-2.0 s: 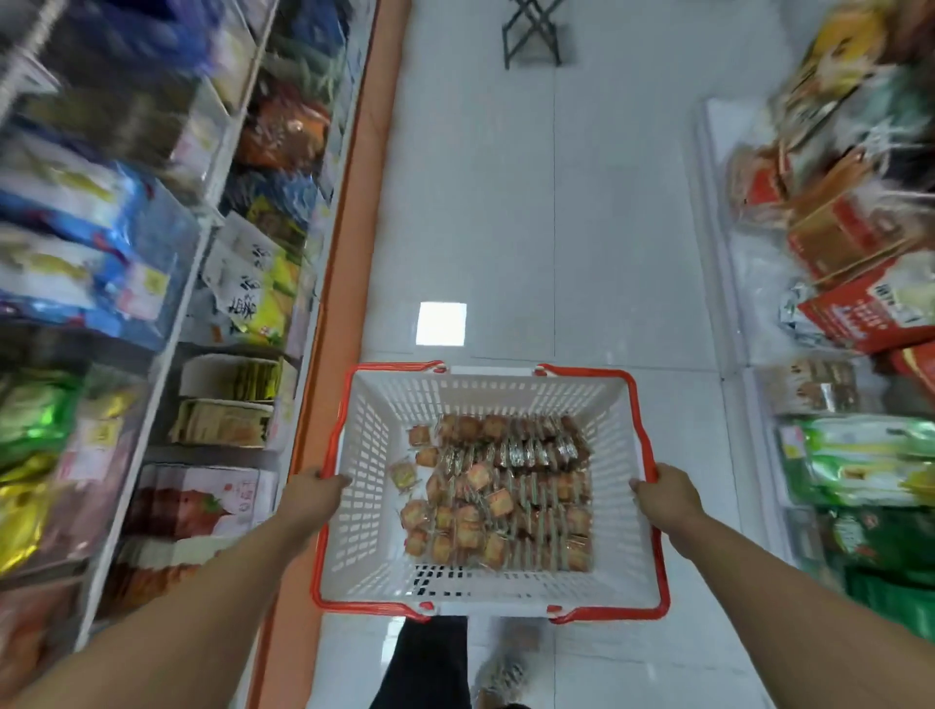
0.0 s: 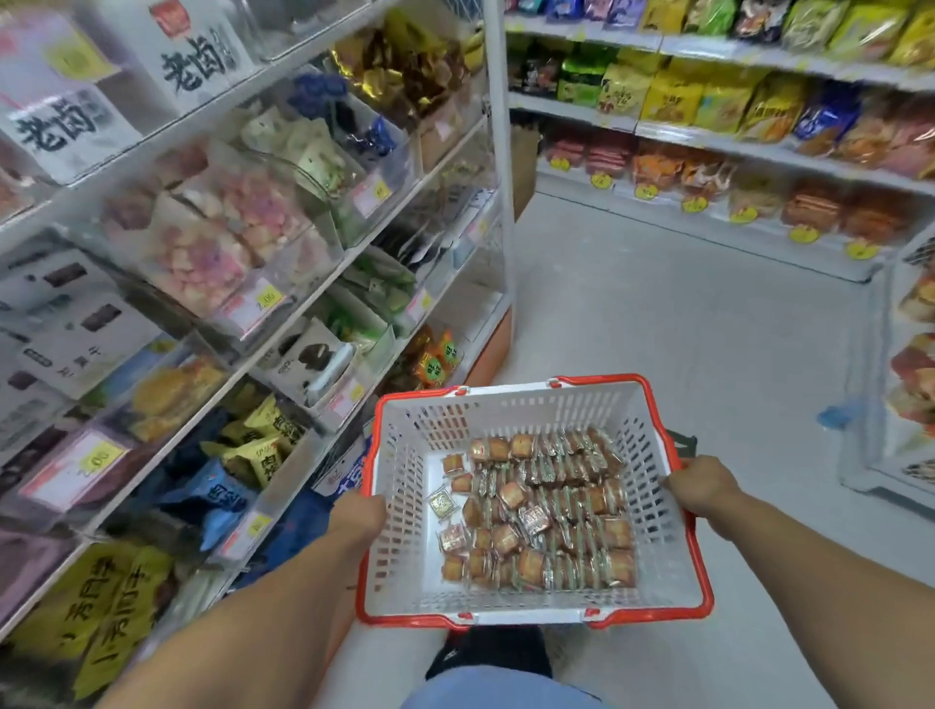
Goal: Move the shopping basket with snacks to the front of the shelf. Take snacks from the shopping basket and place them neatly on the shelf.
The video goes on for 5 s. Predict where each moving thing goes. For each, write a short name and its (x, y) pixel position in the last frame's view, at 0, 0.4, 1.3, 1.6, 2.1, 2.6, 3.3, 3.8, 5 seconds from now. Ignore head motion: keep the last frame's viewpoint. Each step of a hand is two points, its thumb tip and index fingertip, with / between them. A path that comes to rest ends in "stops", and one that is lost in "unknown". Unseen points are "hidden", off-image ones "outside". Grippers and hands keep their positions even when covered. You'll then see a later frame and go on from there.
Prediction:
white shopping basket with red handles: (530, 501) (553, 383) (550, 369) (545, 393) (537, 411) (525, 399) stops
left hand: (382, 499)/(382, 505) (435, 413)/(426, 426) (510, 435)/(509, 443) (509, 451)/(510, 456) (492, 462)/(503, 475) (508, 444)/(481, 453) (515, 413)/(497, 417) (514, 405)/(499, 409) (508, 385)/(512, 378)
right hand: (667, 482)/(670, 484) (649, 335)/(654, 336) (570, 311)/(572, 315) (563, 342)/(566, 341) (549, 361)/(552, 359) (546, 345)/(539, 335) (523, 387)/(510, 383) (511, 396)/(504, 386) (522, 368)/(516, 366)

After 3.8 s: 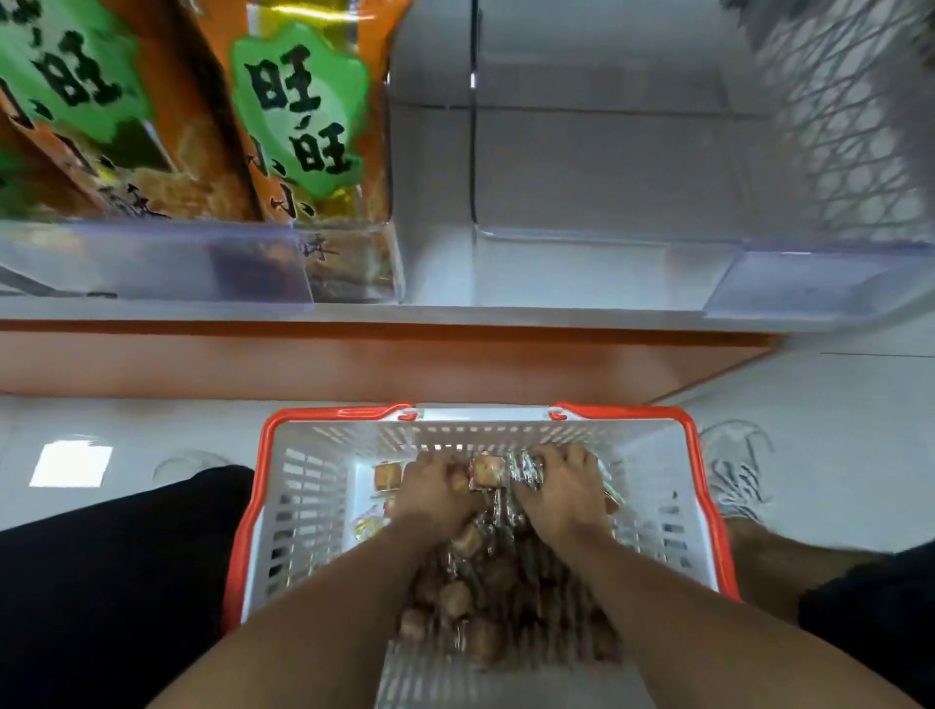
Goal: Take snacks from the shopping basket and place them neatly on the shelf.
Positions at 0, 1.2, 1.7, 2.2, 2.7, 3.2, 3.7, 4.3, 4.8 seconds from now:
stack of clear-wrapped biscuits: hidden (575, 575) hidden hidden hidden hidden hidden hidden outside
stack of clear-wrapped biscuits: hidden (482, 502) (509, 364) (532, 378) (552, 337) (549, 379) (503, 347) (528, 279) (566, 226)
left hand: (489, 499)/(469, 461) (479, 486)/(512, 489) (651, 115)/(610, 236) (554, 141)/(644, 240) (535, 53)/(679, 227) (549, 105)/(678, 257) (531, 129)/(621, 166) (497, 113)/(588, 135) (569, 65)/(598, 90)
right hand: (512, 478)/(534, 444) (544, 530)/(548, 491) (523, 327)/(512, 155) (650, 321)/(542, 50) (781, 72)/(637, 52) (688, 326)/(633, 203) (696, 257)/(554, 166) (681, 227)/(606, 109) (523, 65)/(554, 15)

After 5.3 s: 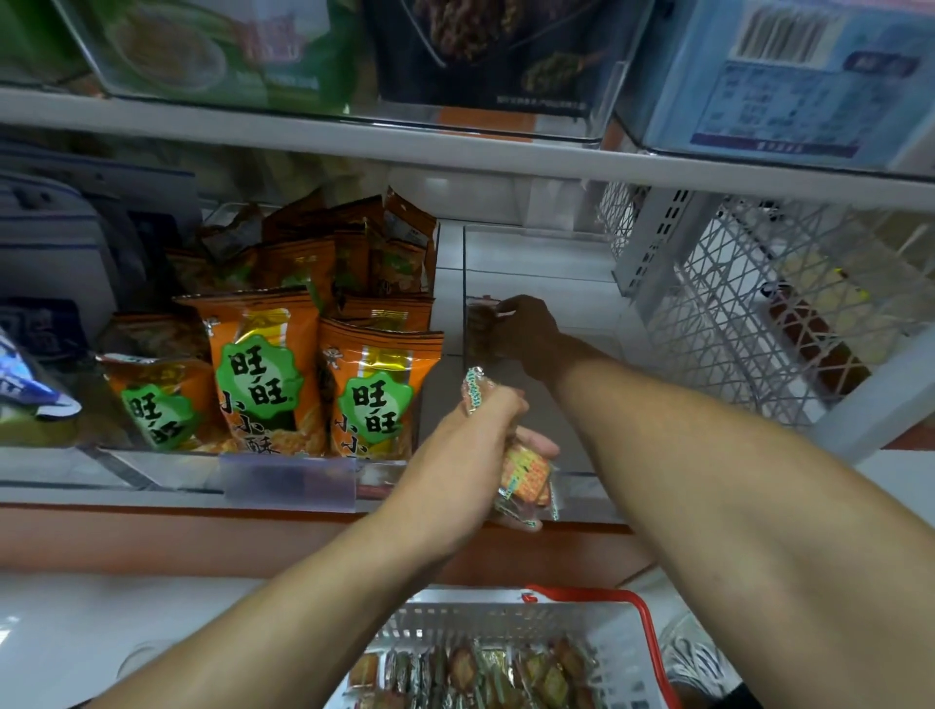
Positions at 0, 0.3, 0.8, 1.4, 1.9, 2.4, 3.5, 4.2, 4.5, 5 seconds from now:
stack of clear-wrapped biscuits: (522, 475) (523, 479) (523, 481) (520, 483) (483, 463) (494, 484) (593, 349) (536, 468) (524, 485) (502, 357)
left hand: (505, 401)/(529, 407) (509, 398)/(533, 406) (510, 397)/(530, 400) (518, 399)/(530, 407) (450, 389)/(513, 424) (465, 386)/(561, 466) (515, 458)/(521, 414) (529, 439)/(520, 467) (545, 455)/(524, 479) (544, 487)/(531, 443)
right hand: (484, 331)/(490, 320) (483, 319)/(504, 296) (477, 319)/(505, 300) (491, 323)/(514, 297) (474, 568)/(474, 478) (529, 466)/(513, 413) (623, 383)/(593, 347) (569, 513)/(538, 408) (552, 529)/(522, 441) (488, 385)/(493, 359)

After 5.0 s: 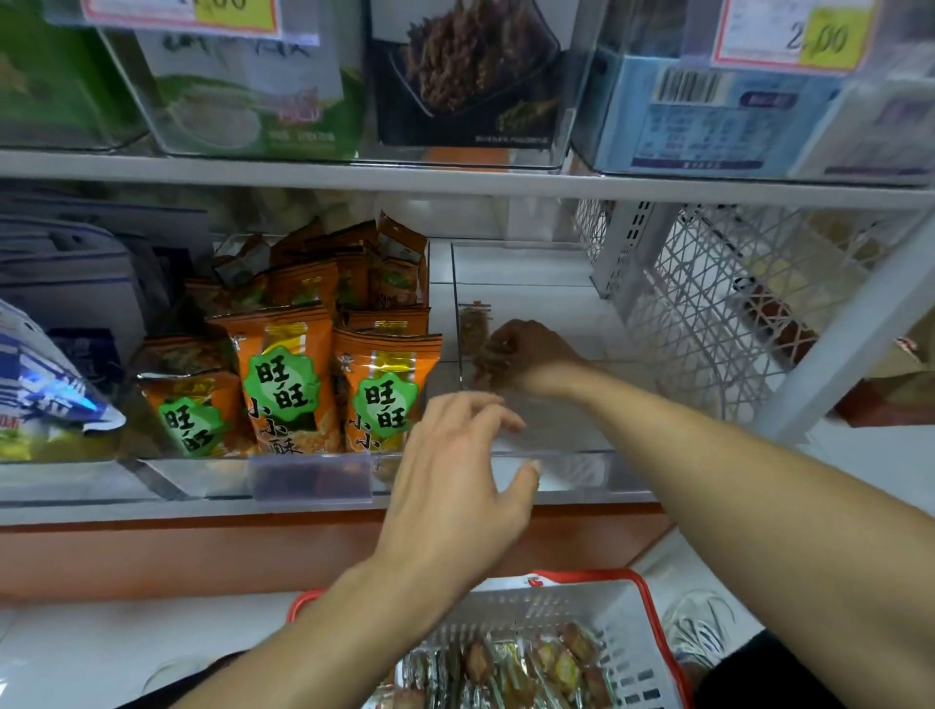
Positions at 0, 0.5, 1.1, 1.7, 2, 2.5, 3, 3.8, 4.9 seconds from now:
stack of clear-wrapped biscuits: (494, 360) (477, 358) (474, 365) stops
stack of clear-wrapped biscuits: hidden hidden hidden hidden hidden hidden hidden (497, 654) (505, 456)
left hand: (539, 462)/(525, 425) (536, 496)/(522, 444) (529, 511)/(519, 452) outside/(443, 668) outside outside/(475, 664) outside/(464, 701) (469, 645)/(478, 632) (507, 476)/(518, 439)
right hand: (483, 384)/(486, 361) (469, 347)/(501, 315) (496, 341)/(503, 300) outside/(498, 671) outside/(472, 639) (494, 707)/(495, 645) outside/(491, 701) (550, 659)/(519, 643) (522, 450)/(524, 385)

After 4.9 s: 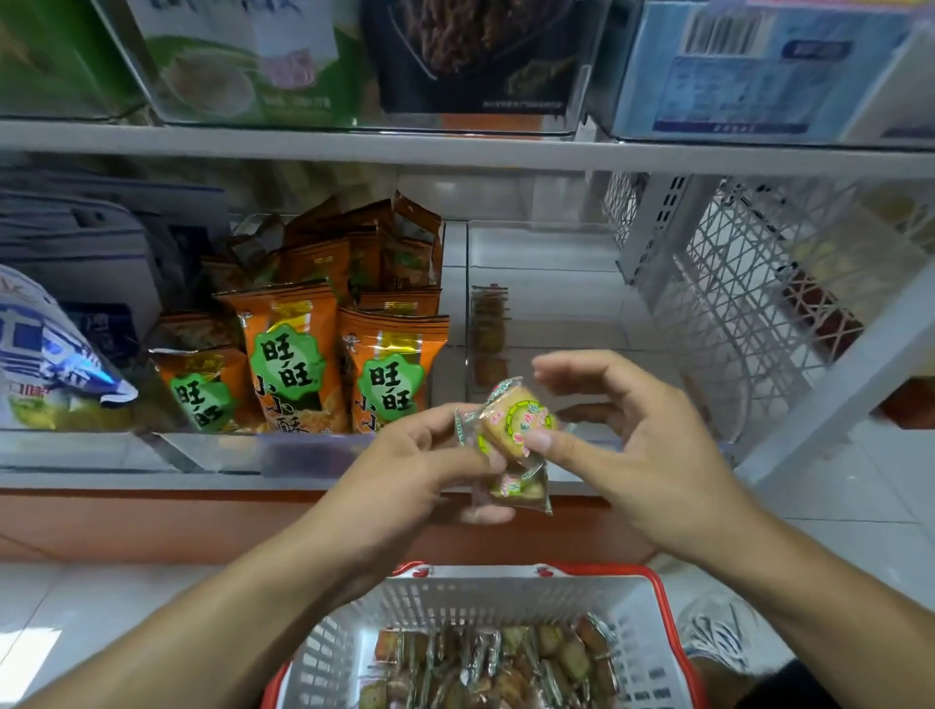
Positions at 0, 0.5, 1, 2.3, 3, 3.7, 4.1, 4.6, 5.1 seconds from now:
stack of clear-wrapped biscuits: (508, 443) (514, 435) (516, 438) (512, 410) (498, 353) (506, 364) stops
left hand: (511, 465)/(524, 426) (501, 449)/(516, 422) (505, 448)/(517, 417) (511, 444)/(513, 385) (506, 438)/(497, 383) (524, 451)/(481, 347) (491, 518)/(475, 510) outside outside
right hand: (526, 438)/(531, 370) (570, 400)/(565, 386) (549, 417)/(545, 408) (502, 418)/(499, 426) (500, 365)/(502, 314) (505, 370)/(532, 320) (586, 313)/(578, 296) outside/(523, 688) outside/(493, 690)

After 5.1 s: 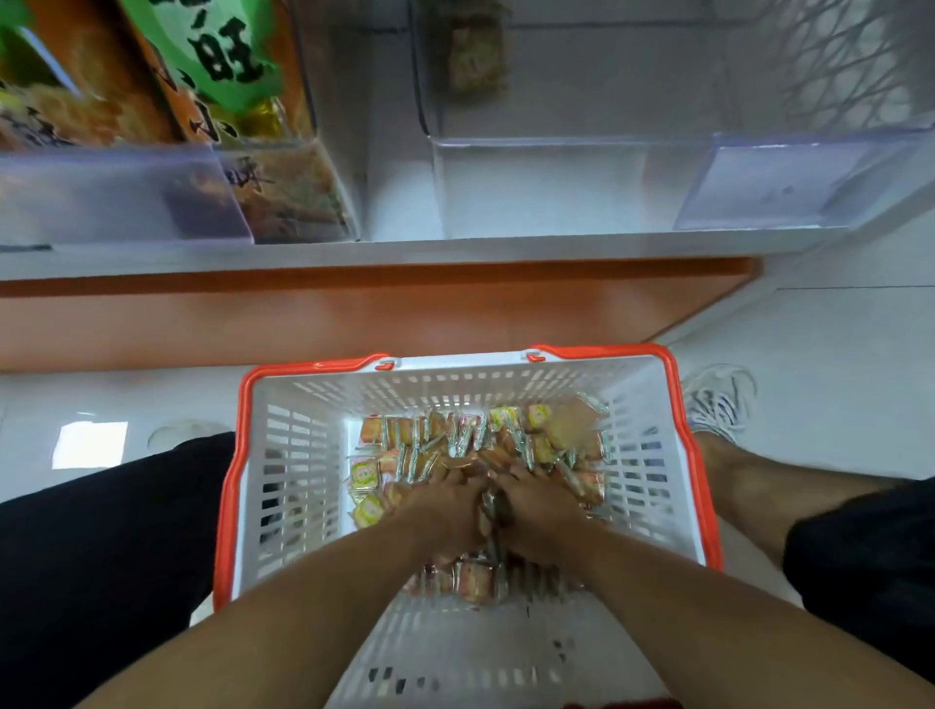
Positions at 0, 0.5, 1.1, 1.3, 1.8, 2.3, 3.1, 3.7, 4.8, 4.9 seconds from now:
stack of clear-wrapped biscuits: hidden hidden (521, 386) (587, 269) (526, 2) (500, 18) outside outside outside (520, 4)
handful of clear-wrapped biscuits: hidden hidden (462, 437) (445, 385) (457, 241) (419, 222) (425, 199) (360, 100) (421, 107) (444, 126)
left hand: (485, 537)/(489, 475) (471, 508)/(483, 480) (494, 430)/(508, 392) (506, 350)/(534, 282) (406, 80)/(550, 145) outside/(533, 60) outside/(534, 47) outside/(448, 11) outside/(475, 105) (495, 52)/(501, 130)
right hand: (487, 522)/(479, 460) (508, 504)/(482, 473) (521, 423)/(498, 366) (596, 363)/(555, 248) (477, 132)/outside outside (533, 103)/outside outside (531, 4)/outside (507, 81)/(517, 7)

